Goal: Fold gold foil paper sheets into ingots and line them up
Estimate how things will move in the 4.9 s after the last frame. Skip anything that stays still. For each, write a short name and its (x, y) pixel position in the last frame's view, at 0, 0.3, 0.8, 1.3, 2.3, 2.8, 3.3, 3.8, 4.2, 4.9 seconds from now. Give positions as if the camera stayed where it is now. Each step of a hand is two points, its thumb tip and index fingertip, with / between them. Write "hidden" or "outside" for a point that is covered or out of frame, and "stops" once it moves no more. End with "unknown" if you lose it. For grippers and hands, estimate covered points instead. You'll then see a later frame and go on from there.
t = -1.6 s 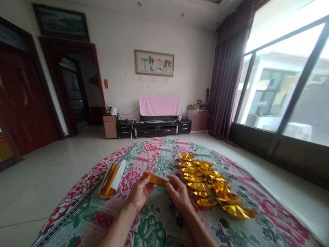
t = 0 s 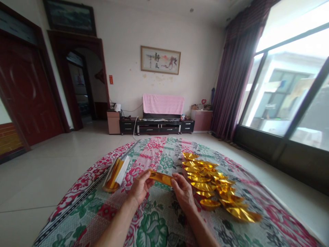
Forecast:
right hand: (172, 179)/(172, 175) (172, 179)/(172, 175) (172, 180)/(171, 176) (172, 180)/(171, 176) (172, 181)/(170, 179) (172, 182)/(169, 181) (172, 182)/(170, 182) (172, 183)/(170, 184) stops

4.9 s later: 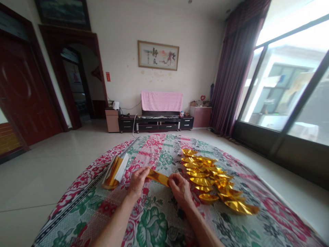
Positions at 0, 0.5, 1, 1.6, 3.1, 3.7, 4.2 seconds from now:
left hand: (149, 170)/(149, 167) (149, 171)/(151, 173) (148, 176)/(150, 179) (148, 176)/(150, 179) (149, 175)/(150, 178) (155, 179)/(151, 179) (159, 184)/(151, 178)
right hand: (171, 179)/(170, 181) (172, 181)/(169, 182) (173, 182)/(170, 184) (172, 182)/(170, 184) (172, 180)/(170, 184) (171, 183)/(170, 185) (167, 184)/(170, 184)

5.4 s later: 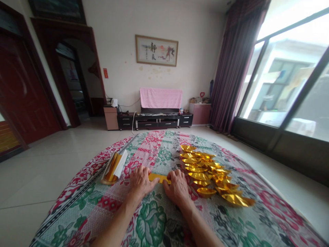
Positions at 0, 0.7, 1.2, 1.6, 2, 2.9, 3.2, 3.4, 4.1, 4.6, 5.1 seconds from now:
gold foil paper sheet: (159, 178) (160, 179) (158, 178) (159, 178) (158, 178) (157, 178) (157, 177) (157, 177) (160, 165) (157, 167) (157, 166)
left hand: (157, 178)/(150, 174) (156, 179)/(149, 174) (158, 178)/(150, 174) (157, 178)/(150, 174) (149, 178)/(149, 174) (141, 175)/(148, 172) (142, 175)/(148, 173) (143, 175)/(149, 174) (153, 167)/(156, 168) stops
right hand: (166, 179)/(168, 179) (172, 182)/(169, 180) (166, 177)/(169, 179) (164, 179)/(169, 180) (167, 180)/(169, 180) (170, 180)/(168, 177) (170, 181)/(169, 178) (171, 179)/(169, 178) (168, 171)/(168, 171) (165, 173)/(164, 169) (164, 175)/(161, 169)

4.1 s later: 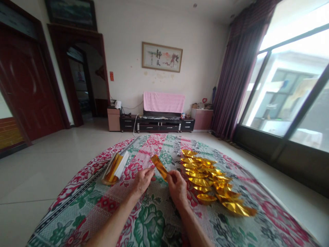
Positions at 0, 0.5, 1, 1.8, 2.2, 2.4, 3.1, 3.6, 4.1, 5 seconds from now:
gold foil paper sheet: (160, 168) (157, 170) (157, 169) (159, 170) (160, 171) (159, 171) (158, 171) (157, 172) (157, 173) (163, 175)
left hand: (154, 169)/(156, 171) (155, 170)/(157, 171) (156, 172)/(158, 172) (158, 173)/(161, 174) (158, 175)/(161, 176) (157, 176)/(161, 176) (156, 182)/(162, 175) (158, 176)/(160, 177) (156, 176)/(158, 174) (154, 179)/(160, 178)
right hand: (169, 175)/(168, 175) (166, 177)/(165, 173) (165, 178)/(161, 173) (165, 178)/(160, 179) (163, 181)/(160, 179) (163, 181)/(160, 179) (162, 181)/(161, 178) (164, 181)/(161, 178) (165, 178)/(167, 169) (171, 175)/(172, 168)

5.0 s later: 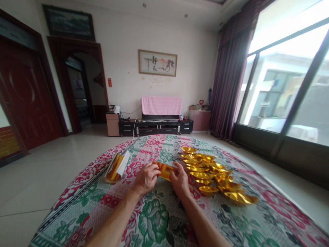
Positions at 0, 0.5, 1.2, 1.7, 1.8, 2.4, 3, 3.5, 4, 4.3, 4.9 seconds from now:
left hand: (156, 174)/(162, 174) (157, 180)/(161, 181) (155, 176)/(156, 181) (154, 176)/(156, 173) (154, 175)/(155, 174) (152, 174)/(155, 175) (152, 174)/(154, 175) (152, 174)/(154, 175) (150, 174)/(152, 174) stops
right hand: (172, 171)/(173, 163) (169, 178)/(166, 175) (168, 178)/(167, 182) (169, 175)/(169, 180) stops

